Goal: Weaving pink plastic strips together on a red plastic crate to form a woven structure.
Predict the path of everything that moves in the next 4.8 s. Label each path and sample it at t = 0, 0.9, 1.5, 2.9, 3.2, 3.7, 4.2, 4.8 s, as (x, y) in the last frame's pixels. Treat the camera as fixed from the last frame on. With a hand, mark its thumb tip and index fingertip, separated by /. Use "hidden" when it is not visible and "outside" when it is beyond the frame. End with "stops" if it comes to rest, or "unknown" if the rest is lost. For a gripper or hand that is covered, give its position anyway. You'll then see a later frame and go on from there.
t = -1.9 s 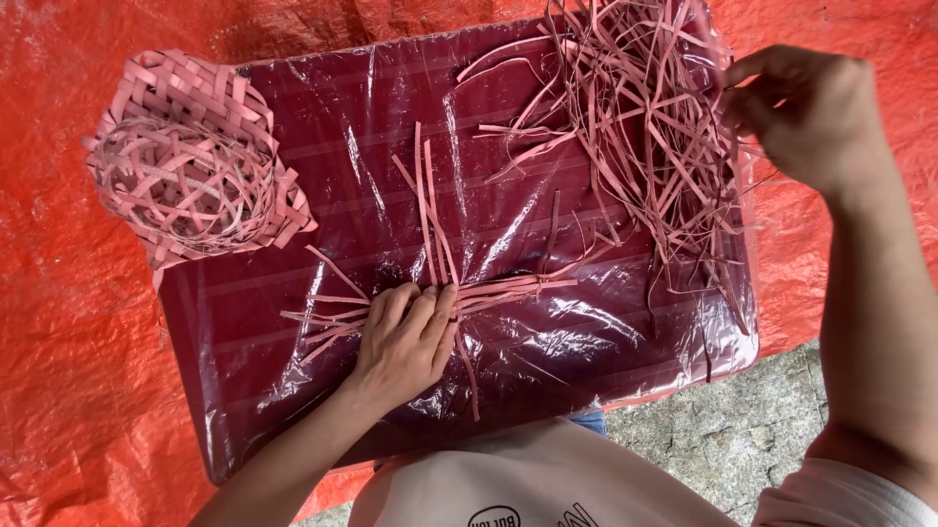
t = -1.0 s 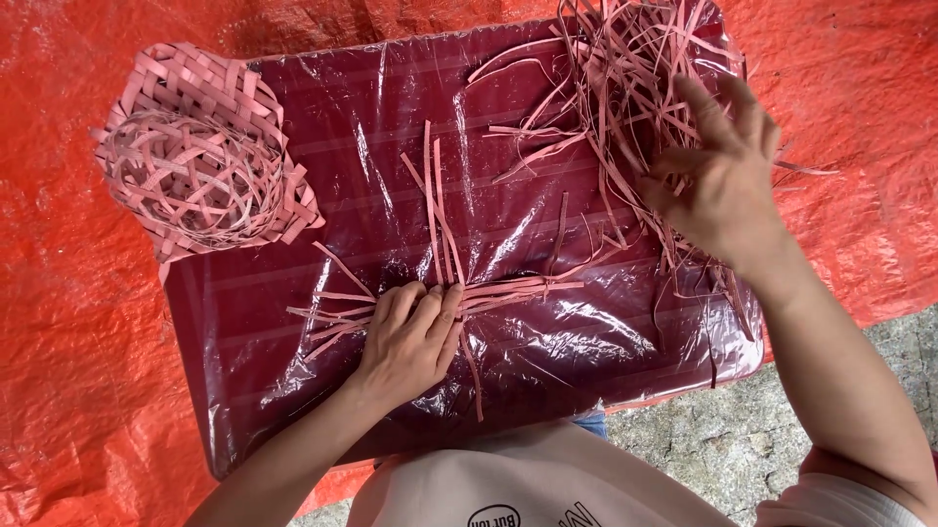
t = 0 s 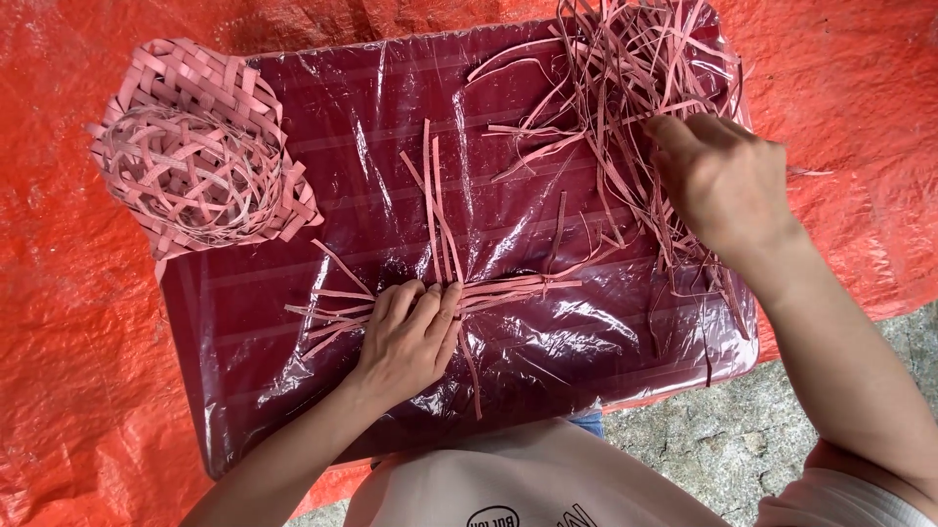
pink plastic strip: hidden hidden hidden (854, 118) (746, 131) (524, 231) (492, 207) (529, 192)
right hand: (668, 122)/(650, 134) (632, 173)/(647, 172) (674, 159)/(660, 156) (867, 88)/(861, 44) (754, 156)/(759, 23) (546, 231)/(511, 229) (499, 219)/(470, 210) (521, 201)/(501, 195)

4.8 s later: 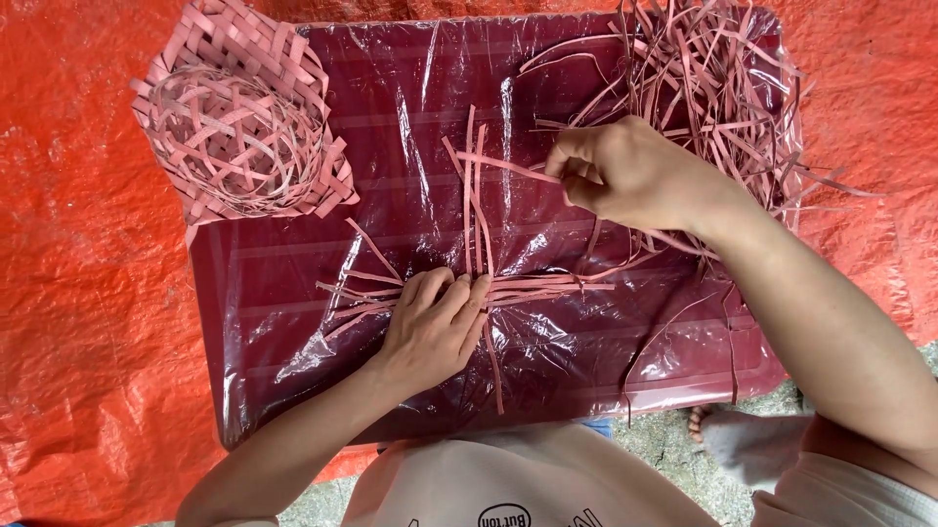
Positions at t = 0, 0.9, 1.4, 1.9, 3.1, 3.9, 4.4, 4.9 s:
pink plastic strip: (579, 187) (552, 221) (607, 215) (789, 310) (934, 233) (782, 241) (912, 225) (921, 207)
right hand: (570, 196)/(549, 188) (549, 220)/(512, 209) (634, 217)/(585, 228) (715, 313)/(664, 304) (868, 265)/(866, 268) (745, 271)/(773, 307) (824, 255)/(832, 239) (841, 231)/(837, 232)

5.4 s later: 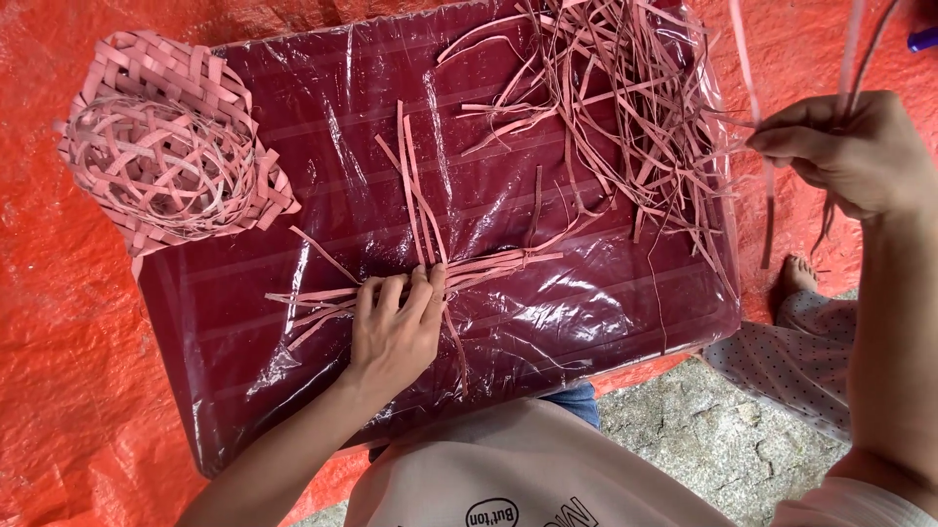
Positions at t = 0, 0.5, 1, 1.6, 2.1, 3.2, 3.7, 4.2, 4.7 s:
pink plastic strip: (847, 117) (745, 128) hidden hidden hidden hidden hidden hidden hidden
pink plastic strip: hidden hidden hidden (623, 85) (625, 85) (420, 202) (417, 205) (395, 225) (410, 259)
left hand: (430, 302)/(438, 266) (429, 303)/(438, 268) (428, 305)/(438, 269) (432, 306)/(436, 267) (433, 301)/(436, 265) (431, 302)/(431, 281) stops
right hand: (760, 143)/(757, 133) (679, 168)/(684, 175) (685, 136)/(726, 80) (646, 90)/(637, 105) (657, 106)/(654, 95) (438, 232)/(417, 189) (425, 230)/(411, 217) (426, 239)/(398, 246) (421, 258)/(410, 259)

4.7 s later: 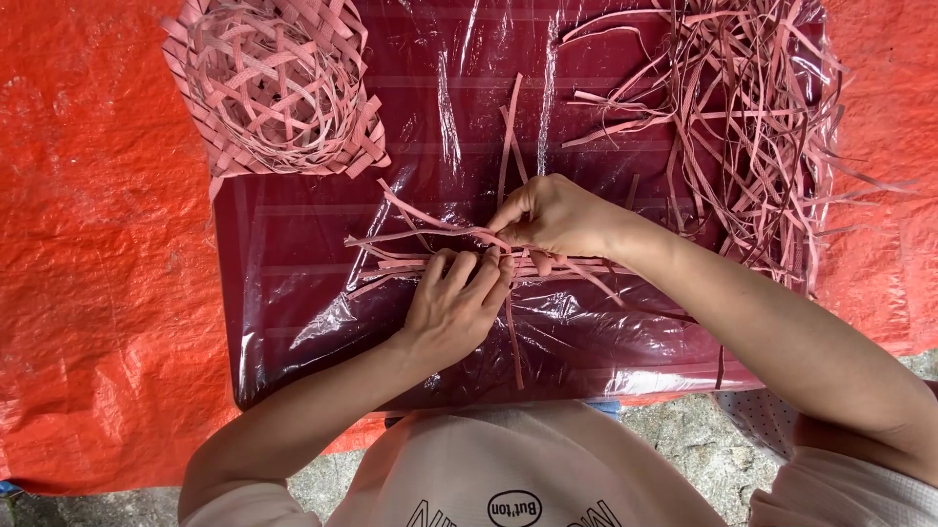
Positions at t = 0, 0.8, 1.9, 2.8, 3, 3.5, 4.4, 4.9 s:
pink plastic strip: (491, 237) (502, 252) (518, 244) stops
right hand: (505, 239)/(490, 237) (524, 242)/(513, 249) (577, 232)/(562, 244) (542, 237)/(533, 196) (528, 237)/(510, 184) (519, 244)/(513, 239) (523, 247)/(519, 249) (539, 245)/(531, 253)

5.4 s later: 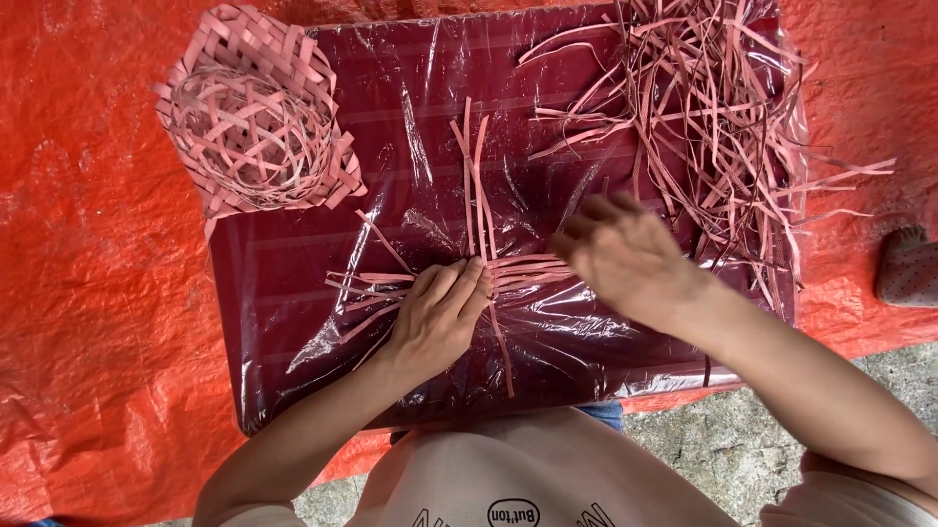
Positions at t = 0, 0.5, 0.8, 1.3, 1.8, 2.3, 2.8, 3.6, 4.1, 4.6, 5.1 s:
pink plastic strip: hidden hidden hidden hidden hidden hidden hidden (743, 25) (903, 13) (901, 114) (897, 249)
right hand: (574, 256)/(572, 262) (632, 215)/(612, 237) (631, 251)/(623, 222) (707, 220)/(663, 188) (672, 232)/(646, 208) (727, 216)/(697, 209) (756, 112)/(753, 97) (752, 21)/(748, 12) (880, 26)/(896, 14) unknown

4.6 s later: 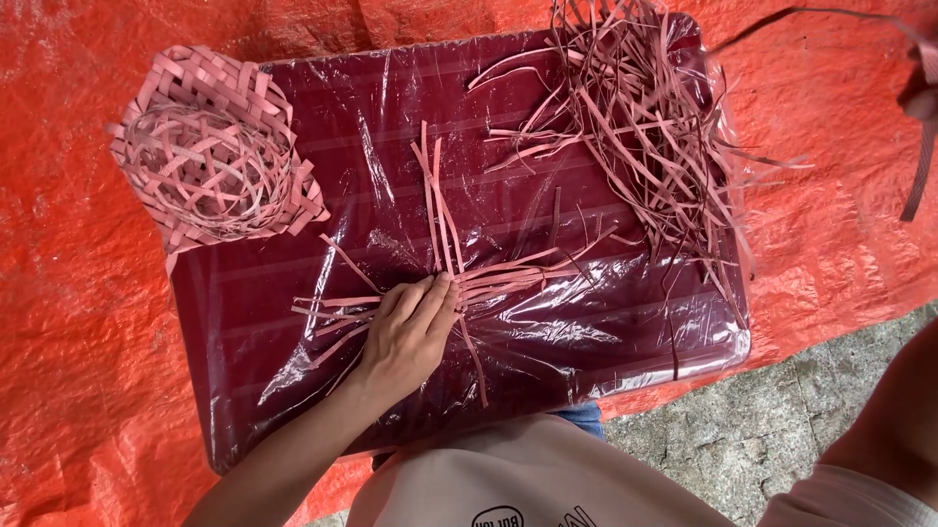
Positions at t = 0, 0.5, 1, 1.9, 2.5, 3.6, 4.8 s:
pink plastic strip: (805, 116) (812, 234) (484, 256) (455, 181) (447, 194) (459, 264) (464, 264)

